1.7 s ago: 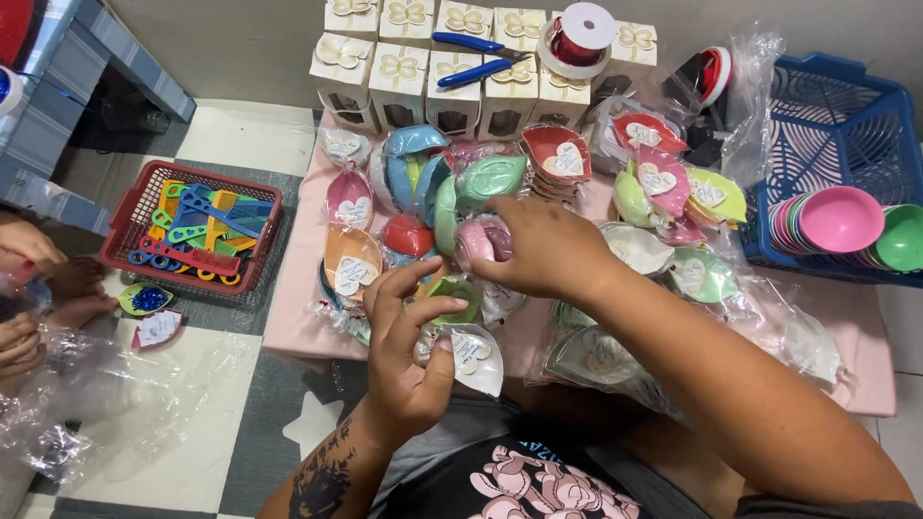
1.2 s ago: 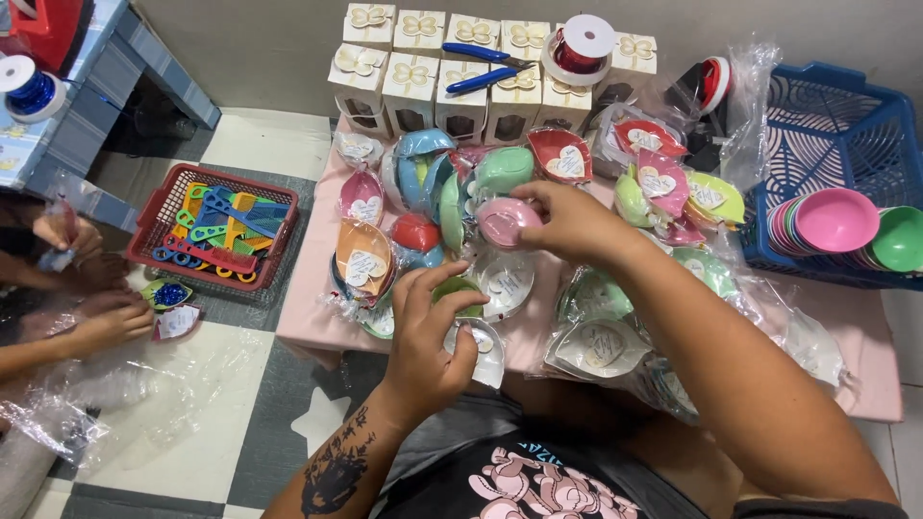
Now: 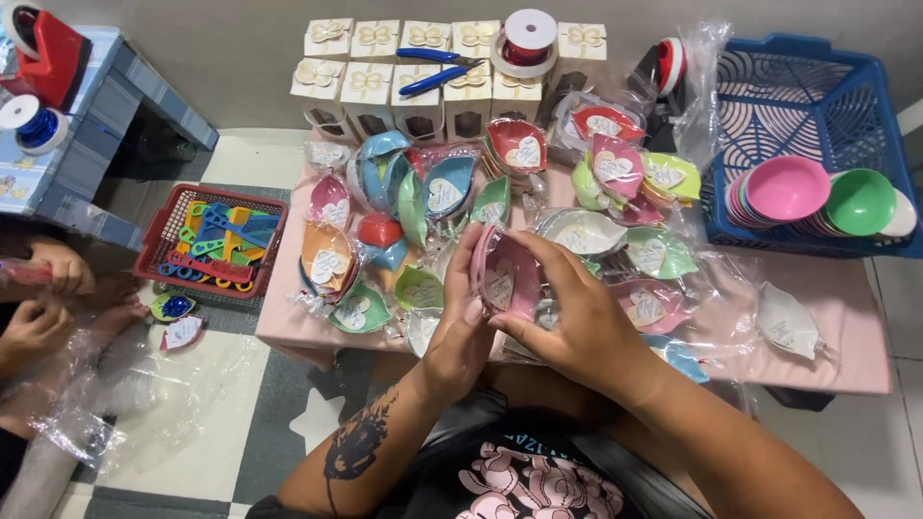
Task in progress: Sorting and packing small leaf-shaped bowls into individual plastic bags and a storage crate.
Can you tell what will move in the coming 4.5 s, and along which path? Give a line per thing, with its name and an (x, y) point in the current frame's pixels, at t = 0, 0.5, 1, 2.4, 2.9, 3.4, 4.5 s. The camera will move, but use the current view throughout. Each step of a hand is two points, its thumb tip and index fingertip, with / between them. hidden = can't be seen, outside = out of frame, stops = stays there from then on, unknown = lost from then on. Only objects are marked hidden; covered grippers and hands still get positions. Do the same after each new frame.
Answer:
wrapped pink leaf bowl stack: (505, 274) (810, 303) (820, 305) (806, 302) stops
large clear plastic bag of leaf bowls: (635, 296) (635, 296) (635, 296) (631, 305) (632, 306) (629, 307) (624, 312)
left hand: (483, 306)/(478, 223) (601, 361)/(616, 277) (638, 347)/(667, 297) (643, 296)/(674, 251) (697, 280)/(718, 244) (737, 256)/(790, 251) (770, 271)/(786, 267)
right hand: (496, 320)/(509, 227) (736, 338)/(826, 256) (789, 325)/(835, 276) (713, 304)/(715, 295) (709, 298)/(742, 269) (735, 291)/(740, 284) (716, 294)/(714, 294)

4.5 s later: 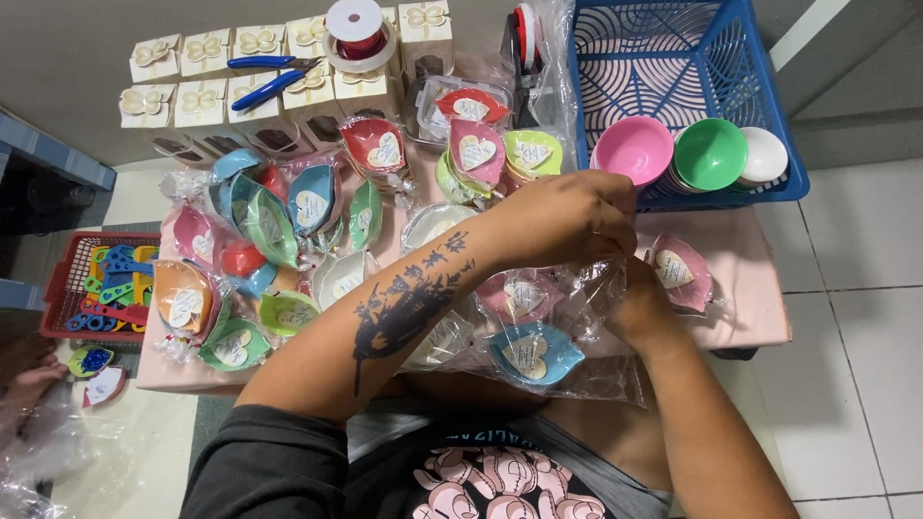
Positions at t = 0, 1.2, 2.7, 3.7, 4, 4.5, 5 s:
wrapped pink leaf bowl stack: (679, 271) (679, 271) (601, 312) (540, 301) (542, 301) (533, 292) (517, 299)
large clear plastic bag of leaf bowls: (516, 306) (512, 304) (506, 299) (494, 300) stops
left hand: (616, 254)/(627, 249) (526, 274)/(533, 215) (498, 345)/(495, 271) (501, 334)/(506, 281) (558, 345)/(524, 326) (571, 323)/(543, 317) (597, 347)/(588, 343)
right hand: (596, 275)/(596, 275) (578, 252)/(576, 241) (637, 341)/(631, 329) (573, 324)/(578, 310) (568, 318)/(572, 305) (568, 313)/(565, 303) (557, 319)/(554, 305)

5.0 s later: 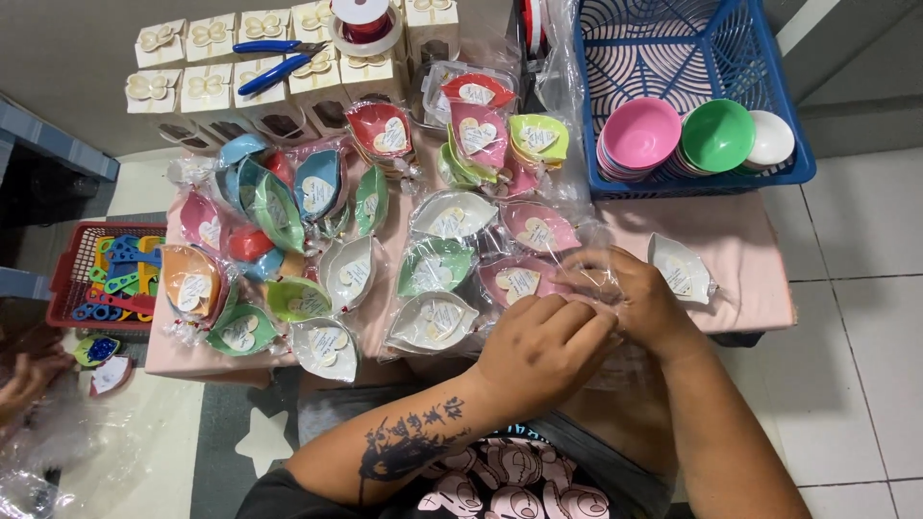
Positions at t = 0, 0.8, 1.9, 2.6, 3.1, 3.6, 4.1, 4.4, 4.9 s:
wrapped white leaf bowl: (679, 270) (679, 270) (628, 325) (539, 337) (523, 341) (509, 345) stops
large clear plastic bag of leaf bowls: (498, 285) (515, 290) (538, 314) (524, 306) (513, 309) (528, 309) (522, 317) (518, 328) (492, 322)
left hand: (608, 323)/(599, 319) (523, 331)/(516, 266) (614, 316)/(622, 311) (625, 317)/(636, 309) (576, 349)/(589, 283) (517, 364)/(579, 324) (517, 362)/(540, 344) (485, 374)/(509, 371) (499, 403)/(520, 387)
right hand: (565, 300)/(562, 286) (661, 321)/(679, 275) (648, 345)/(633, 324) (585, 359)/(586, 322) (619, 349)/(616, 309) (595, 390)/(593, 376) (550, 398)/(545, 357) (528, 426)/(521, 391) (514, 396)/(493, 383)

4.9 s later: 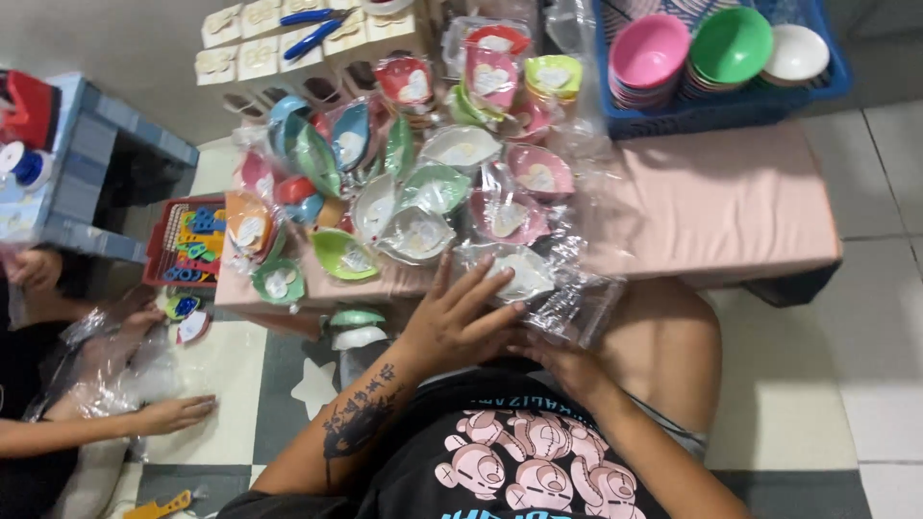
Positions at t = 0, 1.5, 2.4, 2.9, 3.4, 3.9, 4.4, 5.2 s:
large clear plastic bag of leaf bowls: (498, 231) (411, 247) (467, 221) (475, 208) (463, 209) (453, 199) (453, 200) (500, 206)
wrapped white leaf bowl: (359, 339) (303, 318) (370, 165) stops
wrapped mint green leaf bowl: (356, 317) (312, 293) (398, 143) stops
left hand: (513, 325)/(529, 302) (280, 333)/(254, 291) (479, 259)/(458, 192) (539, 263)/(532, 190) (549, 256)/(534, 182) (474, 250)/(460, 189) (513, 255)/(511, 187) (554, 252)/(554, 185)
right hand: (532, 329)/(513, 318) (490, 381)/(479, 350) (610, 290)/(580, 263) (657, 266)/(623, 230) (560, 249)/(594, 181) (495, 221)/(502, 176) (560, 190)/(548, 152) (633, 172)/(635, 166)

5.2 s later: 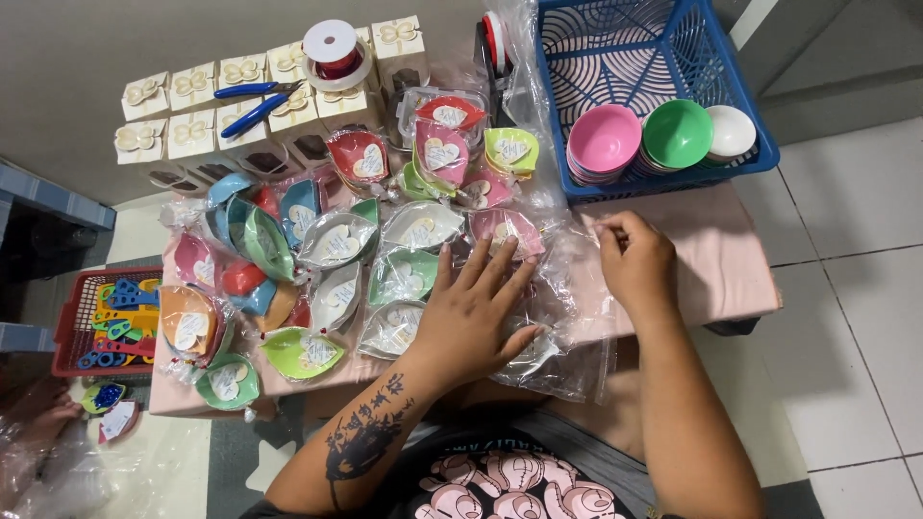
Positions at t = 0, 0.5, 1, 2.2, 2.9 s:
left hand: (537, 330)/(530, 260) (533, 329)/(528, 261) (536, 326)/(528, 260) (543, 350)/(537, 270) (538, 383)/(531, 294)
right hand: (599, 233)/(601, 227) (548, 246)/(540, 214) (540, 243)/(529, 214) (573, 294)/(565, 282) (562, 347)/(565, 334)

